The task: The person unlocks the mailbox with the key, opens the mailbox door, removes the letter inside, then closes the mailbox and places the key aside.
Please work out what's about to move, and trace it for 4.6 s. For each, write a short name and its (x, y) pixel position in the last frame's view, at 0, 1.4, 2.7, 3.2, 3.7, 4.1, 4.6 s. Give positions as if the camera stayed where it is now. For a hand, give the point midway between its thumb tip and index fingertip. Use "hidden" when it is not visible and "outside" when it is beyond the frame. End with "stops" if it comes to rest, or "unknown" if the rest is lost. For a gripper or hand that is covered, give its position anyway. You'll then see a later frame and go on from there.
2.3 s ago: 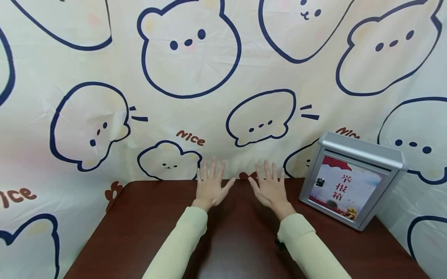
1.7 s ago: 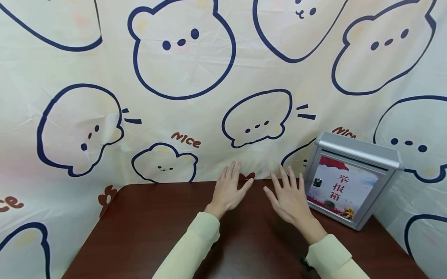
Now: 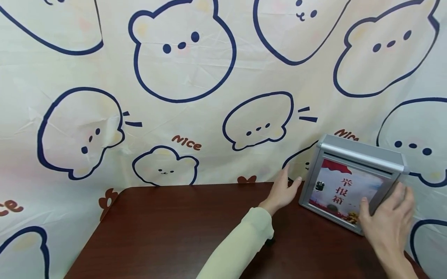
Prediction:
silver mailbox with hinged door: (351, 184) (351, 184) (329, 171) (304, 165) (271, 160) (247, 161) (237, 167)
black-headed keys: (319, 186) (319, 186) (299, 177) (277, 173) (248, 171) (228, 174) (219, 180)
left hand: (291, 169) (305, 174) (283, 167) (261, 163) (232, 163) (212, 167) (204, 173)
right hand: (379, 192) (378, 193) (350, 176) (325, 167) (290, 161) (267, 159) (257, 163)

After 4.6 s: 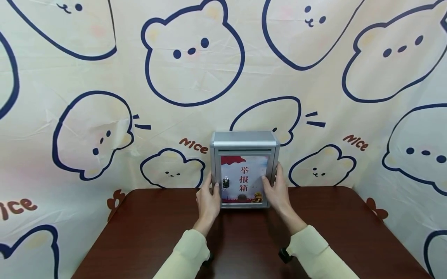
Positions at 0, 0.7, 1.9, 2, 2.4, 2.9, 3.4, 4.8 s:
left hand: (210, 176) (213, 181) (212, 183) (212, 182) (210, 177) (208, 146) (215, 137) (215, 138)
right hand: (264, 167) (263, 172) (266, 175) (267, 175) (268, 181) (246, 190) (229, 188) (221, 192)

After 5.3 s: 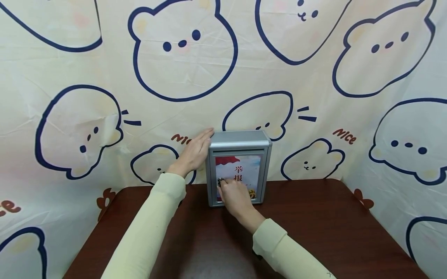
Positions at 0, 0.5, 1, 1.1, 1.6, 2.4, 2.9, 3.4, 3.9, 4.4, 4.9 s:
black-headed keys: (220, 182) (220, 182) (221, 181) (221, 181) (221, 181) (222, 186) (223, 189) (225, 192) (229, 197) (234, 201) (238, 204)
right hand: (215, 188) (215, 189) (216, 190) (216, 190) (216, 190) (218, 196) (220, 199) (223, 203) (227, 207) (231, 209) (235, 211)

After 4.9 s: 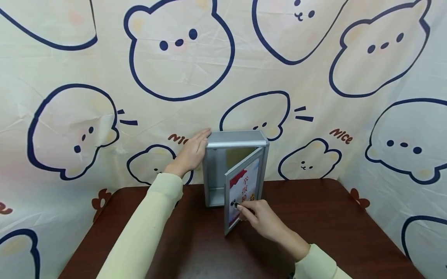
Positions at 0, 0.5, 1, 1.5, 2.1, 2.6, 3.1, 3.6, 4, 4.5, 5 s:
black-headed keys: (235, 205) (242, 208) (249, 211) (256, 212) (263, 213) (268, 213) (276, 212) stops
right hand: (233, 211) (239, 214) (247, 216) (253, 216) (260, 216) (264, 215) (270, 214) (272, 213) (273, 212) (284, 200) (279, 204)

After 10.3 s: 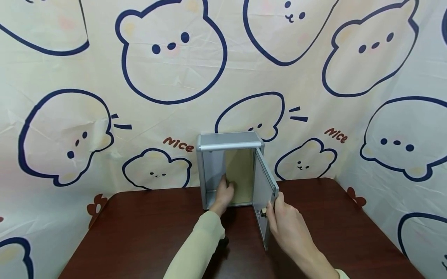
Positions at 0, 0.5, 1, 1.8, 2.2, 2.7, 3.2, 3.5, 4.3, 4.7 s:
brown envelope: (239, 177) (236, 176) (235, 178) (236, 182) (232, 185) (229, 190) (225, 199) (224, 208) (220, 236) (223, 243)
left hand: (225, 177) (223, 176) (221, 177) (221, 181) (218, 186) (215, 190) (211, 197) (210, 203) (211, 222) (213, 227)

